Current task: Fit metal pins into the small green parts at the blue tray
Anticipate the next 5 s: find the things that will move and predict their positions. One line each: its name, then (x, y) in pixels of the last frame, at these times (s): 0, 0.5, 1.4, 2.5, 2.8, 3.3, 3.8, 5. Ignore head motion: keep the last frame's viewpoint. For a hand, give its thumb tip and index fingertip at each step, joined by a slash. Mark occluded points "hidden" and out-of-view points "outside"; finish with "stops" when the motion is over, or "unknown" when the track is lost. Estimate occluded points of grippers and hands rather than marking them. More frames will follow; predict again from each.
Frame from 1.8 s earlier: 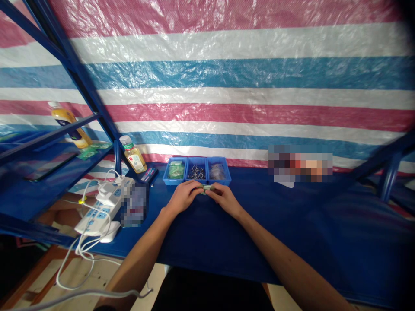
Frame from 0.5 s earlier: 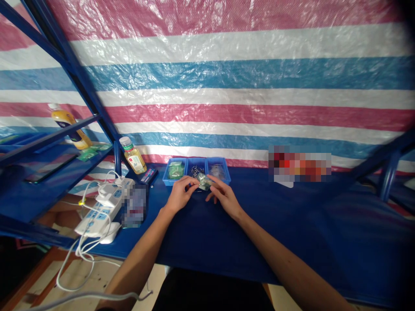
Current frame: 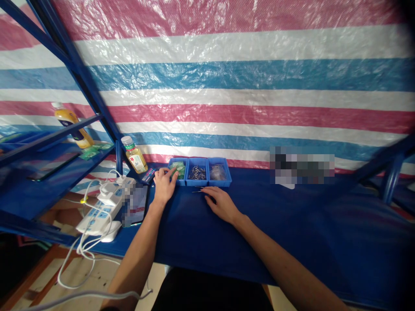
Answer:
left hand: (177, 173)/(176, 169) (181, 174)/(183, 171) (203, 191)/(204, 191) (205, 192)/(206, 194) (205, 192)/(206, 194) (204, 190)/(205, 193) (203, 190)/(204, 193) (205, 193)/(206, 195)
right hand: (206, 197)/(199, 191) (204, 202)/(196, 198) (210, 196)/(206, 198) (209, 191)/(206, 194) (209, 191)/(206, 193) (210, 190)/(207, 190) (210, 190)/(207, 193) (209, 193)/(205, 195)

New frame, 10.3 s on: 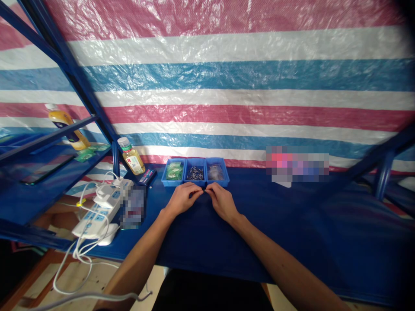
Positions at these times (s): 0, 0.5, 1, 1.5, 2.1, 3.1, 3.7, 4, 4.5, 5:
thin metal pin: (204, 191) (203, 191) (203, 190) (204, 190) (204, 191) (205, 190) (190, 175) hidden hidden hidden
left hand: (202, 193)/(203, 194) (202, 192)/(202, 194) (201, 191)/(202, 193) (201, 191)/(202, 193) (202, 192)/(203, 194) (202, 191)/(202, 193) (186, 177)/(187, 178) (188, 179)/(188, 174) (197, 185)/(200, 183) (203, 193)/(204, 192)
right hand: (208, 190)/(206, 193) (208, 192)/(206, 194) (208, 191)/(205, 190) (209, 189)/(208, 194) (208, 192)/(206, 194) (210, 188)/(210, 195) (218, 183)/(215, 186) (213, 190)/(209, 190) (216, 190)/(216, 191) (206, 193)/(204, 193)

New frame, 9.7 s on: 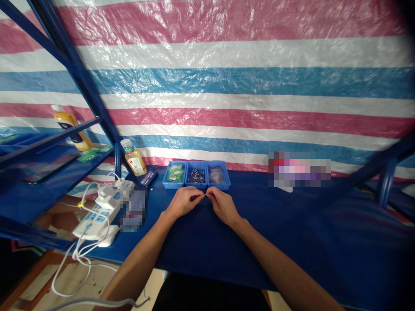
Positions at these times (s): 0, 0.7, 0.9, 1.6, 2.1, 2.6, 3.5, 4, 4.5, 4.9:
thin metal pin: (206, 194) (206, 194) (206, 194) (206, 193) (206, 193) (205, 192) (206, 192) (206, 192) (195, 180) hidden
left hand: (204, 197)/(204, 198) (204, 196)/(204, 198) (204, 196)/(204, 198) (203, 195)/(203, 197) (203, 194)/(203, 197) (202, 194)/(203, 196) (202, 193)/(202, 196) (202, 194)/(203, 196) (196, 183)/(195, 179) (203, 194)/(204, 193)

